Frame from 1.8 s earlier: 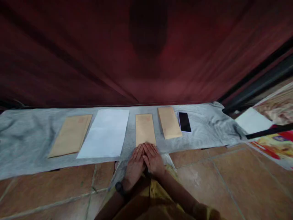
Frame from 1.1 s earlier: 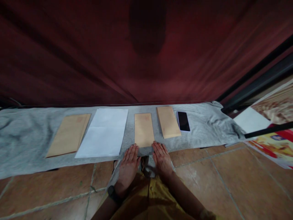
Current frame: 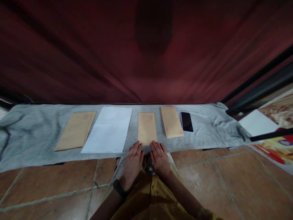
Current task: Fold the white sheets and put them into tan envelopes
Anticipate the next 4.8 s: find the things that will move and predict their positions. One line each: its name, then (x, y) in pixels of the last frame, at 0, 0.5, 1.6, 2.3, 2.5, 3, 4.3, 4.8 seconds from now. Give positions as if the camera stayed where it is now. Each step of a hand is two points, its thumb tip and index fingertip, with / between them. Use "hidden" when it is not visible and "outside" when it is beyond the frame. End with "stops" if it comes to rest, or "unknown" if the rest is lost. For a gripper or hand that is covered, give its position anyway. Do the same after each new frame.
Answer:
left hand: (143, 152)/(142, 144) (143, 142)/(139, 134) (140, 143)/(138, 134) (146, 154)/(149, 142) (146, 155)/(148, 143) (145, 155)/(149, 144) (138, 157)/(143, 144) (140, 156)/(142, 144)
right hand: (152, 153)/(150, 143) (151, 150)/(149, 142) (154, 146)/(150, 146) (152, 153)/(148, 143) (152, 153)/(149, 143) (157, 153)/(156, 143) (155, 152)/(154, 143) (156, 142)/(155, 136)

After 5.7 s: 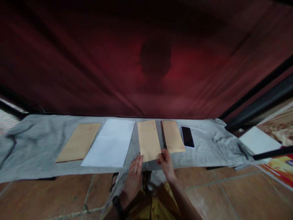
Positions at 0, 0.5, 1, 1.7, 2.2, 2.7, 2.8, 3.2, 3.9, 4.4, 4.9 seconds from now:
tan envelope: (149, 141) (171, 130) (181, 127) (174, 131) (167, 135) stops
white paper sheet: (111, 142) (111, 142) (111, 142) (111, 142) (109, 142) (124, 148) (131, 153) (136, 156) (138, 156) (143, 139) (147, 146)
left hand: (136, 173)/(141, 158) (137, 173)/(144, 159) (139, 172)/(144, 159) (139, 172)/(144, 158) (129, 162)/(121, 151) (130, 171)/(136, 161) (138, 175)/(143, 164) (139, 166)/(137, 156) (126, 147)/(127, 144) (125, 140)/(128, 138) (127, 150)/(129, 143)
right hand: (159, 154)/(160, 153) (181, 145)/(182, 144) (189, 143)/(190, 142) unknown

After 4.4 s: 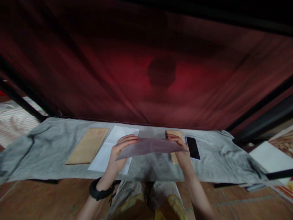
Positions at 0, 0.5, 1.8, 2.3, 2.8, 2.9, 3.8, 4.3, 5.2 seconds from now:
white paper sheet: (152, 146) (155, 154) (150, 150) stops
stack of white paper sheets: (113, 145) (113, 145) (113, 145) (113, 145) (113, 145) (113, 145) (120, 148) (113, 149) (114, 149)
left hand: (135, 146)/(137, 144) (136, 156)/(138, 150) unknown
right hand: (170, 144)/(169, 144) (180, 152)/(178, 150) (160, 178)/(153, 169) (159, 178)/(152, 168) (160, 179)/(157, 167) (160, 178)/(157, 167) (161, 178)/(156, 167) (160, 173)/(156, 163) (155, 156)/(156, 148)

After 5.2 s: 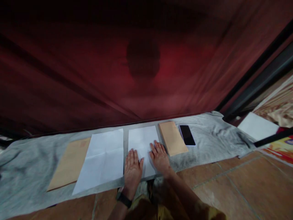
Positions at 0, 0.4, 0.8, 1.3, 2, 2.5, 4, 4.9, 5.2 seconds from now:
white paper sheet: (144, 150) (144, 150) (144, 150) (144, 150) (144, 150) (144, 150) (144, 160) (146, 161) (145, 159)
left hand: (142, 160)/(137, 150) (150, 173)/(149, 159) (148, 174)/(150, 161) (147, 174)/(149, 162) (144, 178)/(148, 166) (144, 175)/(147, 164) (126, 186)/(134, 177) (127, 174)/(132, 170) (128, 170)/(130, 171)
right hand: (151, 153)/(151, 144) (151, 153)/(151, 144) (152, 152)/(151, 144) (152, 162)/(149, 154) (159, 174)/(155, 163) (161, 172)/(156, 163) (167, 174)/(162, 164) (169, 168)/(162, 161) (165, 161)/(162, 160)

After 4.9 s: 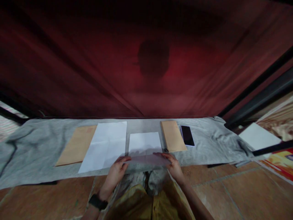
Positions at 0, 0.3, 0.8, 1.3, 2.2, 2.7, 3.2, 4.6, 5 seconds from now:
white paper sheet: (146, 153) (145, 151) (145, 144) stops
left hand: (127, 163)/(131, 160) (128, 159)/(130, 161) (130, 153)/(130, 156) (130, 151)/(129, 150) (136, 150)/(137, 144) (144, 154)/(144, 145) (144, 154)/(144, 145) (143, 154)/(142, 145) (142, 156)/(142, 146)
right hand: (166, 163)/(161, 156) (163, 156)/(160, 155) (162, 151)/(161, 150) (161, 153)/(162, 145) (148, 155)/(147, 147) (148, 149)/(147, 143) (148, 149)/(147, 141) (151, 149)/(151, 141) (142, 147)/(142, 140)

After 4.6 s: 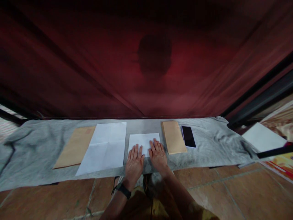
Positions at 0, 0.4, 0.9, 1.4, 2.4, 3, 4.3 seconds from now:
left hand: (143, 156)/(141, 146) (141, 157)/(142, 147) (142, 157)/(142, 147) (142, 157)/(142, 147) (146, 161)/(146, 151) (144, 165)/(144, 153) (141, 141)/(137, 133)
right hand: (151, 150)/(151, 142) (142, 148)/(141, 142) (150, 144)/(151, 137) (150, 137)/(150, 132) (152, 146)/(153, 147) (149, 158)/(148, 149) (151, 160)/(152, 149)

